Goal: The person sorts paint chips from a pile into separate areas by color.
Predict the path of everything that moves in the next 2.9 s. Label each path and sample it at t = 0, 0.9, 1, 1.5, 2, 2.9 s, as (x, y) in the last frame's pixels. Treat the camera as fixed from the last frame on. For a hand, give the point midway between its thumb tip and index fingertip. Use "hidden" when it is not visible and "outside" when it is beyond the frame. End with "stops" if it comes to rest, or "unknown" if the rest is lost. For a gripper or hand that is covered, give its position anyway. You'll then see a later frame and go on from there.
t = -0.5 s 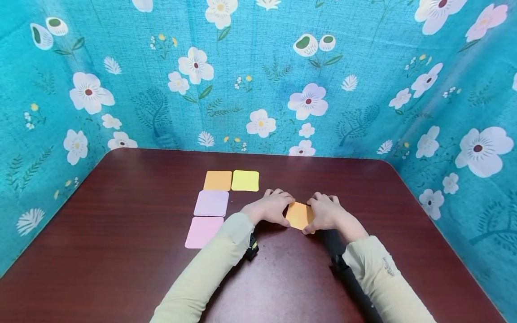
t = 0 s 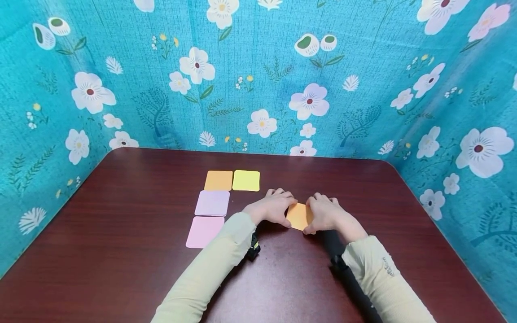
orange paint chip: (300, 216) (273, 199) (268, 196) (249, 190) (234, 181) (219, 177)
left hand: (299, 215) (273, 200) (267, 197) (248, 190) (232, 183) (217, 180)
right hand: (310, 220) (284, 200) (279, 197) (262, 193) (246, 185) (230, 182)

